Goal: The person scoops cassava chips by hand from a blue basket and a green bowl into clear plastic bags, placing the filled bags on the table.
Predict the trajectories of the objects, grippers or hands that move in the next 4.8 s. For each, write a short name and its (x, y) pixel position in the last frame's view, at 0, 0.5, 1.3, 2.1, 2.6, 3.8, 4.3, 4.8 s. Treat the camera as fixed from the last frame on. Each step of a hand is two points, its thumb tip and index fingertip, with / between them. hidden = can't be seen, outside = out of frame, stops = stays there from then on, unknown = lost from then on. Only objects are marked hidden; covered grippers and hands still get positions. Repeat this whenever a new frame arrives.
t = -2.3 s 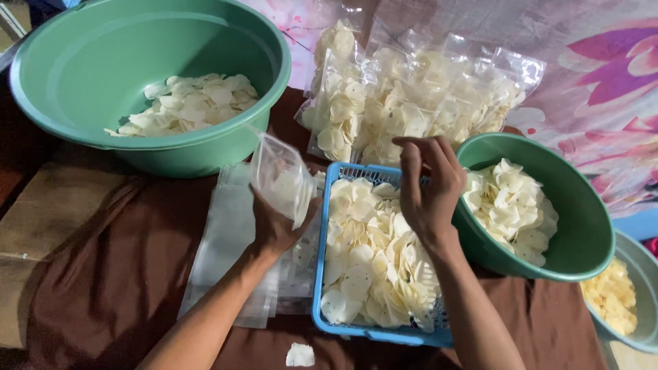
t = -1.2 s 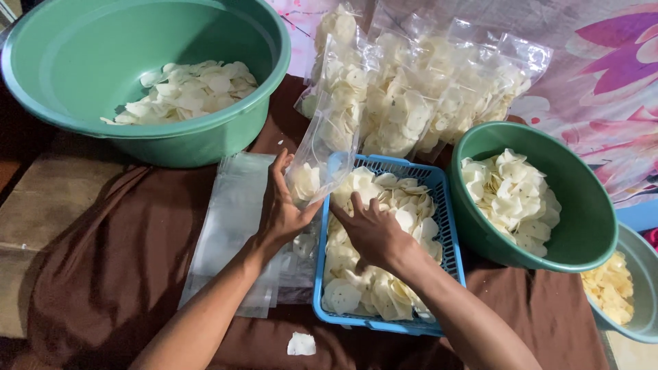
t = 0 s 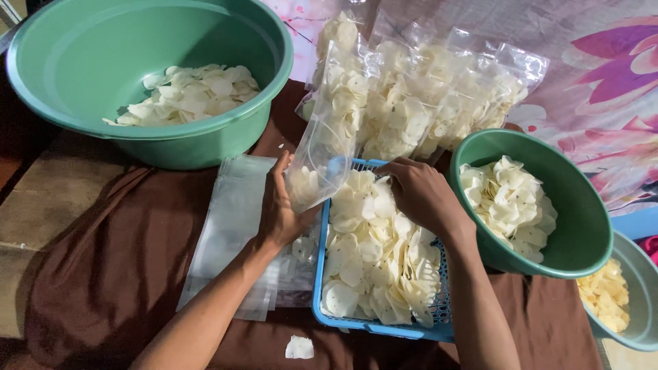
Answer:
clear plastic bag with a few chips: (317, 171) (322, 173) (322, 177) (322, 173) (325, 171) (327, 180) (327, 177) (312, 161)
pale cassava chip: hidden hidden (376, 152) (381, 169) hidden (374, 147) (347, 186) hidden
left hand: (326, 200)/(288, 153) (329, 207)/(290, 156) (328, 207)/(292, 157) (328, 204)/(292, 157) (328, 204)/(296, 158) (330, 206)/(300, 163) (325, 202)/(304, 162) (332, 202)/(298, 163)
right hand: (393, 179)/(379, 176) (386, 196)/(386, 189) (389, 152)/(382, 150) (390, 165)/(380, 156) (375, 200)/(371, 188) (380, 163)/(368, 154) (335, 199)/(343, 178) (376, 189)/(383, 177)

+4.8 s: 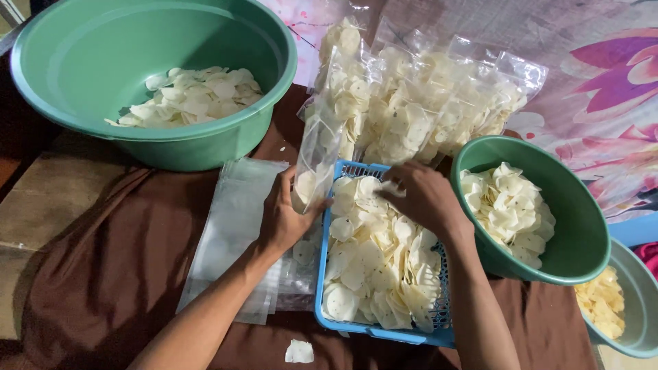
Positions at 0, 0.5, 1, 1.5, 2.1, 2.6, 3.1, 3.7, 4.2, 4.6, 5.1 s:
clear plastic bag with a few chips: (315, 164) (294, 172) (325, 183) (330, 191) (332, 190) (321, 167) stops
pale cassava chip: hidden hidden (376, 168) (378, 168) (355, 195) hidden hidden hidden hidden hidden hidden
left hand: (333, 205)/(300, 166) (326, 197)/(290, 165) (323, 207)/(306, 166) (320, 207)/(309, 171) (326, 211)/(309, 171) (328, 204)/(294, 160) (325, 205)/(296, 163) stops
right hand: (378, 192)/(384, 181) (384, 198)/(380, 193) (384, 161)/(384, 154) (389, 171)/(401, 169) (373, 186)/(366, 169) (369, 265)/(359, 221) (373, 238)/(358, 210) (384, 181)/(377, 180) (368, 213)/(368, 201) (372, 198)/(368, 188) (360, 216)/(359, 207)

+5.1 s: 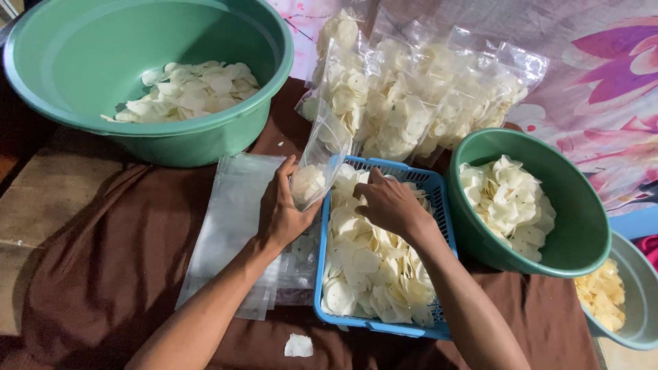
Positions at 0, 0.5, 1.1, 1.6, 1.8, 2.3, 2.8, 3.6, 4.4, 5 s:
clear plastic bag with a few chips: (318, 164) (321, 166) (322, 177) (325, 176) (326, 175) (328, 176) (321, 173) (316, 164) stops
pale cassava chip: hidden (377, 135) (354, 155) (362, 164) (348, 175) (348, 174) hidden hidden hidden hidden
right hand: (359, 208)/(358, 199) (388, 141)/(388, 141) (359, 165)/(368, 165) (365, 163)/(368, 146) (365, 169)/(352, 154) (382, 151)/(379, 146) (367, 190)/(367, 185) (377, 176)/(376, 176) (363, 182)/(369, 164) (361, 163)/(371, 164)

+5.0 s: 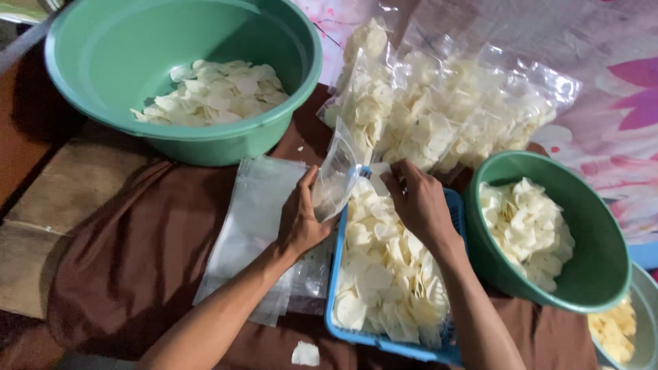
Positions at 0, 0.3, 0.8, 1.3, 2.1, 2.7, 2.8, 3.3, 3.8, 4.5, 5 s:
clear plastic bag with a few chips: (335, 177) (329, 182) (319, 184) (318, 192) (345, 187) (344, 186) (344, 187) (317, 189) (342, 198) (334, 187) (337, 186)
pale cassava chip: (379, 176) (385, 166) (388, 158) (407, 156) (428, 156) (381, 186) (379, 186) hidden hidden hidden hidden
left hand: (338, 212)/(316, 167) (328, 212)/(312, 167) (336, 210)/(308, 181) (345, 206)/(316, 183) (344, 197)/(327, 169) (336, 201)/(327, 171) (338, 201)/(328, 170) (341, 204)/(310, 170) (344, 206)/(327, 177) (345, 201)/(323, 177) (341, 198)/(323, 179)
right hand: (385, 178)/(394, 179) (390, 170)/(398, 170) (395, 169)/(398, 163) (410, 163)/(416, 166) (436, 166)/(435, 170) (393, 182)/(395, 197) (389, 182)/(392, 194) (421, 172)/(407, 169) (385, 201)/(371, 183) (409, 236)/(414, 202) (396, 277)/(411, 217)

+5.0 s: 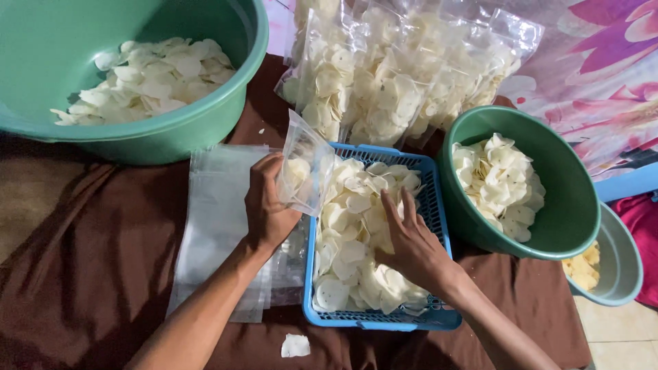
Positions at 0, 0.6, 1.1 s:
clear plastic bag with a few chips: (303, 166) (303, 169) (303, 181)
left hand: (309, 179)/(286, 161) (311, 183)/(287, 162) (313, 197)/(290, 157)
right hand: (377, 254)/(385, 190) (378, 218)/(380, 175) (348, 163)/(367, 142)

